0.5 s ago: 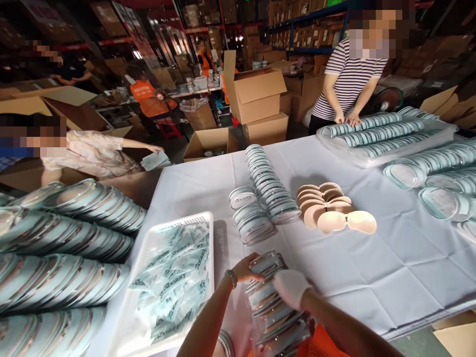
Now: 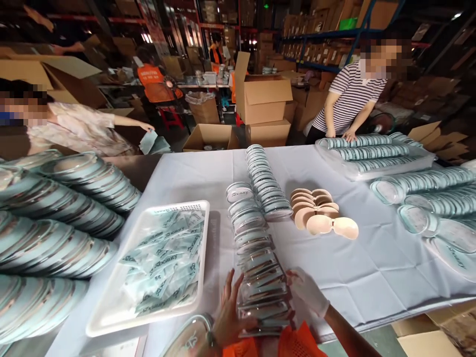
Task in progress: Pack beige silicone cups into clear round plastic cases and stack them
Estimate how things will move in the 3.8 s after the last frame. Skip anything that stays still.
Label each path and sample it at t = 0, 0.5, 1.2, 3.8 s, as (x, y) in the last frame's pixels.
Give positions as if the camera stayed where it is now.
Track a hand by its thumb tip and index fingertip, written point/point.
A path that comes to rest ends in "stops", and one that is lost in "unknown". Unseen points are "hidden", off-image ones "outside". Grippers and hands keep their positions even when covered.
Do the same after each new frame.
stack of clear plastic cases: (262, 286) (259, 258) stops
clear round plastic case: hidden (257, 331) (283, 339) outside
left hand: (255, 314)/(243, 274) (245, 337)/(236, 319) (271, 345)/(280, 333) outside/(234, 328)
right hand: (287, 280)/(286, 278) (289, 330)/(275, 286) (330, 321)/(308, 310) outside

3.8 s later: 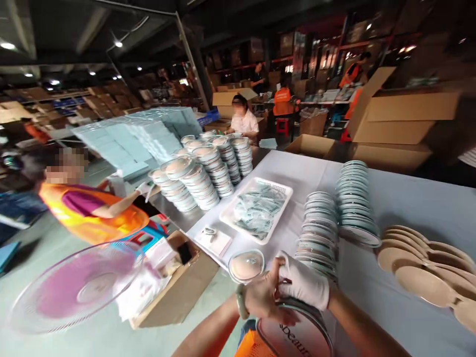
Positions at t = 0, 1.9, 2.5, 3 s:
clear round plastic case: (294, 332) (244, 263) stops
clear round plastic case: hidden (326, 282) outside (261, 298)
left hand: (296, 333)/(293, 266) (324, 279)/(331, 300) unknown

